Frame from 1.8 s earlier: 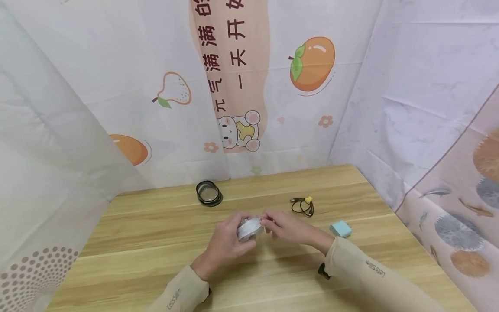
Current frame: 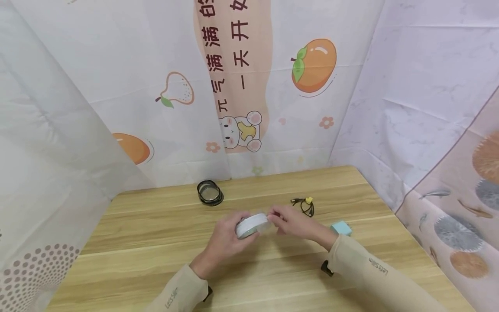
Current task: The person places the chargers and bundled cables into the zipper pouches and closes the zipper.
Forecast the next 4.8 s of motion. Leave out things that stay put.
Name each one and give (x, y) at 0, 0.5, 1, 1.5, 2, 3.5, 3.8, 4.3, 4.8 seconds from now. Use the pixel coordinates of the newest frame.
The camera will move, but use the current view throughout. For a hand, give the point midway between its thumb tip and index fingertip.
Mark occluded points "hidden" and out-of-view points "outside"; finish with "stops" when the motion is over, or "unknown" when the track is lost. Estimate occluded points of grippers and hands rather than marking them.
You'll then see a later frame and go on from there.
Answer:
right hand: (267, 223) (257, 228) (260, 226) (268, 223) (260, 225) (261, 223) (258, 230) stops

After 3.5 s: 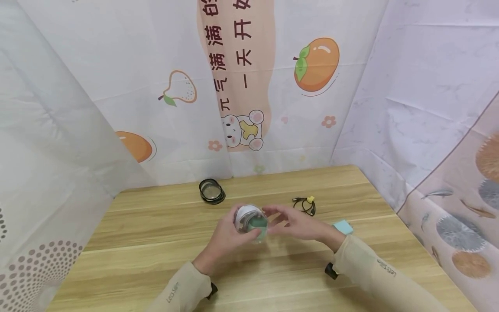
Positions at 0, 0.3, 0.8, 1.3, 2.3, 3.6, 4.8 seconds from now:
white-rimmed clear zipper pouch with green charger: (252, 223) (256, 223) (257, 225) (257, 225) (263, 210) (203, 207) (173, 225)
left hand: (255, 222) (257, 220) (252, 221) (251, 222) (242, 208) (197, 205) (164, 227)
right hand: (263, 221) (260, 229) (263, 231) (263, 230) (270, 212) (292, 216) (341, 235)

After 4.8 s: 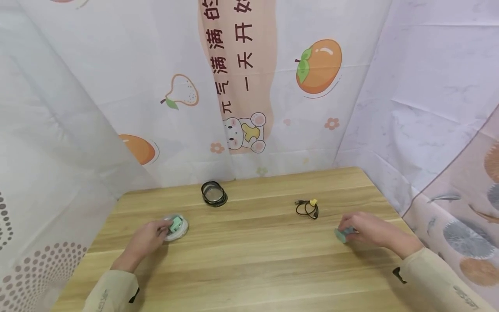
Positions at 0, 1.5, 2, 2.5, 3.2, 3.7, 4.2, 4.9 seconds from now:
black-rimmed clear zipper pouch: (214, 193) (214, 193) (214, 193) (214, 193) (216, 194) (217, 195) (217, 197) (227, 211)
left hand: (166, 229) (165, 229) (171, 222) (192, 203) (207, 196) (212, 194) (212, 196) (224, 216)
right hand: (344, 240) (341, 241) (339, 237) (329, 221) (309, 213) (303, 205) stops

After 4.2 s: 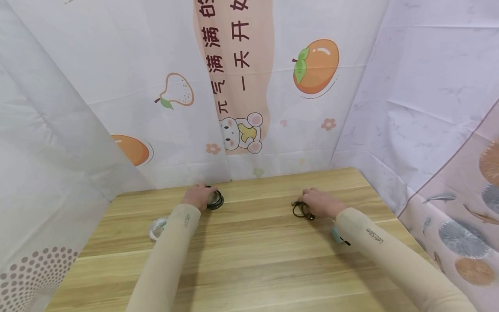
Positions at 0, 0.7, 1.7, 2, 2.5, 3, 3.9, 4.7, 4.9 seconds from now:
black-rimmed clear zipper pouch: (214, 198) (224, 213) (251, 223) (255, 228) (254, 227) (258, 227) (256, 239) (252, 240) (252, 241)
left hand: (208, 198) (221, 217) (248, 226) (251, 226) (249, 225) (250, 226) (243, 237) (238, 240) (238, 238)
right hand: (302, 208) (302, 208) (267, 223) (266, 228) (261, 223) (265, 225) (267, 242) (263, 246) (263, 246)

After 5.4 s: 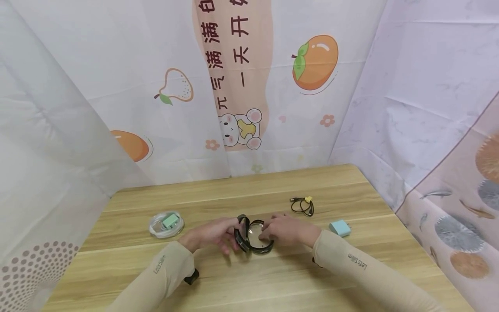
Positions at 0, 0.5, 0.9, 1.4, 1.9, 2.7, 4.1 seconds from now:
left hand: (241, 233) (243, 226) (245, 226) (245, 225) (241, 220) (241, 224) (243, 226)
right hand: (263, 243) (262, 243) (263, 243) (261, 246) (289, 232) (308, 217) (307, 217)

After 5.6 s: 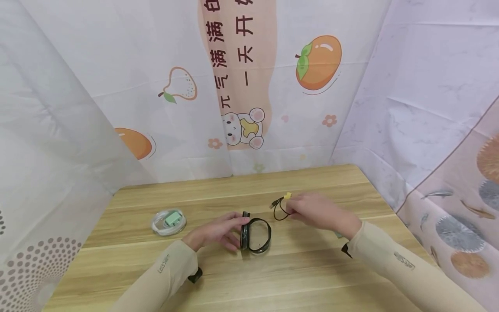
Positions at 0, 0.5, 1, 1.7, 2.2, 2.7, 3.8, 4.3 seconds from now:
bundled black cable with yellow tie: (283, 206) (265, 222) (261, 233) stops
right hand: (291, 219) (276, 235) (264, 244) (261, 237) (258, 240) (255, 237) (256, 244) (256, 244)

